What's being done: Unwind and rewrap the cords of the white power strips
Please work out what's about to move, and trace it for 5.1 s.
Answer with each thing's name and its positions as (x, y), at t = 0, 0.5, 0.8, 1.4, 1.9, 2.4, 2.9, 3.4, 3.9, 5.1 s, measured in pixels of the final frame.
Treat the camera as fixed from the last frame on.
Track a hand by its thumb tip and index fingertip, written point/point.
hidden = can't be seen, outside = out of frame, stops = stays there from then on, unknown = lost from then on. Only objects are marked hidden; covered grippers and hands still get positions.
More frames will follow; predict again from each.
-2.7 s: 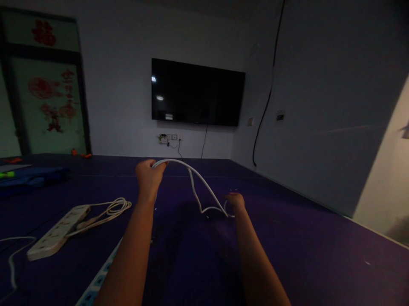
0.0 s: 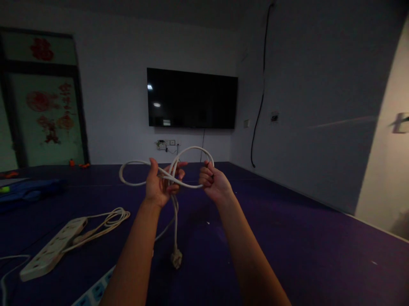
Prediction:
white corded power strip with blue sockets: (179, 177) (178, 182) (181, 179) (187, 182) (181, 182) (178, 183) (182, 185) (185, 184) (187, 181) (195, 201)
left hand: (149, 156)/(187, 163) (175, 161)/(188, 167) (176, 176)/(191, 170) (183, 206)/(199, 173) (156, 157)/(195, 172) (177, 164)/(177, 195) (173, 158)/(187, 176) (186, 167)/(188, 171) (182, 166)/(187, 169) (203, 189)/(198, 163)
right hand: (208, 163)/(208, 164) (210, 166)/(210, 167) (208, 171)/(215, 174) (216, 168)/(221, 173) (206, 159)/(206, 164) (202, 162)/(200, 166) (205, 159)/(204, 163) (209, 158)/(205, 160) (198, 172)/(204, 157) (205, 159)/(196, 174)

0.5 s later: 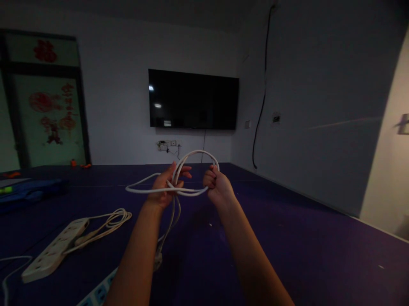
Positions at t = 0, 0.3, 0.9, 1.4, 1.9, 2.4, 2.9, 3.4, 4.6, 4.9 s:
white corded power strip with blue sockets: (180, 183) (183, 181) (189, 183) (183, 184) (181, 184) (185, 186) (187, 185) (189, 182) (198, 202) (196, 198)
left hand: (177, 162)/(191, 169) (178, 177)/(193, 172) (186, 208)/(201, 174) (159, 158)/(198, 173) (180, 165)/(179, 196) (176, 159)/(190, 177) (188, 168)/(190, 172) (185, 167)/(189, 170) (206, 190)/(200, 164) (200, 187)/(197, 180)
right hand: (212, 167)/(212, 168) (210, 172)/(217, 175) (218, 169)/(223, 174) (209, 160)/(208, 165) (204, 163)/(202, 167) (208, 160)/(206, 164) (211, 159)/(208, 161) (200, 173)/(206, 158) (208, 160)/(199, 176) (209, 159)/(196, 176)

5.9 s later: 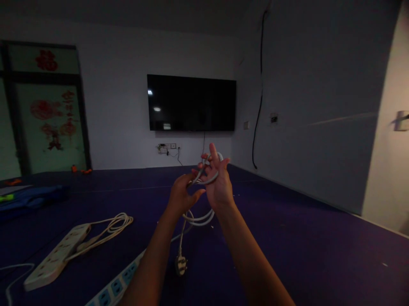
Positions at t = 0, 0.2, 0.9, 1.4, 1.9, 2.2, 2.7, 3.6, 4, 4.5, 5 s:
white corded power strip with blue sockets: (195, 208) (199, 216) (190, 206) (182, 204) (179, 202) (177, 204) (169, 193) (178, 186) (182, 182) (175, 191) (186, 199)
left hand: (203, 192)/(201, 178) (204, 192)/(207, 195) (191, 189)/(190, 197) (184, 195)/(183, 195) (185, 186)/(187, 190) (181, 179)/(179, 185) (164, 173)/(163, 170) (173, 174)/(156, 155) (184, 176)/(176, 156) (172, 173)/(166, 158) (189, 180)/(190, 163)
right hand: (229, 156)/(208, 144) (238, 156)/(204, 157) (310, 153)/(256, 201) (319, 163)/(253, 214) (300, 149)/(258, 169) (248, 159)/(236, 164) (204, 190)/(199, 188) (185, 209)/(185, 212) (177, 204)/(183, 207) (215, 175)/(209, 171) (192, 187)/(189, 169)

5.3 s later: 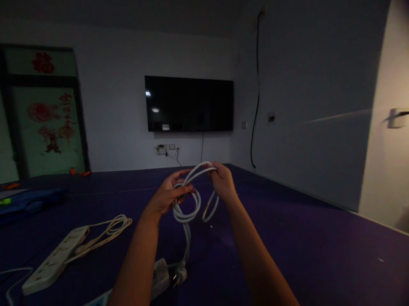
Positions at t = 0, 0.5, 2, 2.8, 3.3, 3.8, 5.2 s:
white corded power strip with blue sockets: (187, 204) (188, 208) (175, 188) (173, 191) (175, 187) (182, 179) (188, 189)
left hand: (195, 188)/(192, 172) (199, 204)/(197, 186) (176, 176)/(176, 167) unknown
right hand: (207, 166)/(204, 173) (221, 162)/(216, 166) (206, 186)/(203, 186) (179, 205)/(170, 208) (180, 188)/(179, 196) (188, 188)/(192, 191) (194, 171)/(189, 170)

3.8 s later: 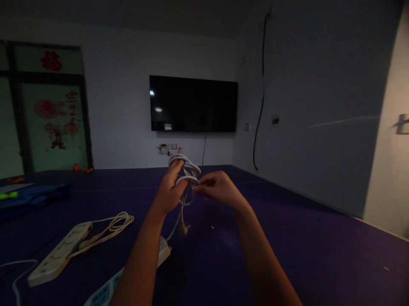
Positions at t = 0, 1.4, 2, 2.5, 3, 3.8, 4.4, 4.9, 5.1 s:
white corded power strip with blue sockets: (187, 178) (192, 189) (192, 185) (193, 188) (196, 180) (178, 182) (167, 181) (184, 199) (188, 203)
left hand: (189, 177)/(190, 156) (196, 179)/(191, 171) (192, 180)/(189, 178) (192, 184)/(193, 175) (199, 182)/(201, 178) (164, 161)/(164, 171) (154, 160)/(156, 170) (196, 174)/(194, 184) (198, 172)/(196, 183)
right hand: (193, 188)/(196, 191) (199, 171)/(193, 170) (192, 183)/(194, 176) (193, 180)/(195, 176) (203, 178)/(204, 179) (188, 185)/(189, 186) (171, 194)/(177, 171) (178, 197)/(195, 155) (181, 197)/(181, 173)

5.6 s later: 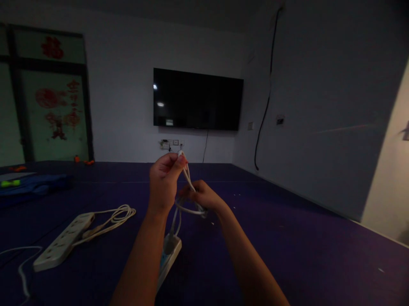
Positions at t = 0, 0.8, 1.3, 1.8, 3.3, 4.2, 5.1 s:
white corded power strip with blue sockets: (189, 202) (183, 213) (192, 208) (182, 226) (126, 226) (122, 215) (124, 214)
left hand: (185, 156)/(186, 164) (175, 153)/(180, 159) (190, 179)/(184, 169) (172, 286)/(169, 232) (113, 243)/(114, 228) (120, 222)/(119, 214) (121, 224)/(123, 215)
right hand: (182, 195)/(180, 198) (186, 195)/(177, 187) (195, 178)/(198, 184) (200, 187)/(200, 190) (159, 215)/(156, 216) (127, 233)/(137, 216) (138, 212)/(147, 197)

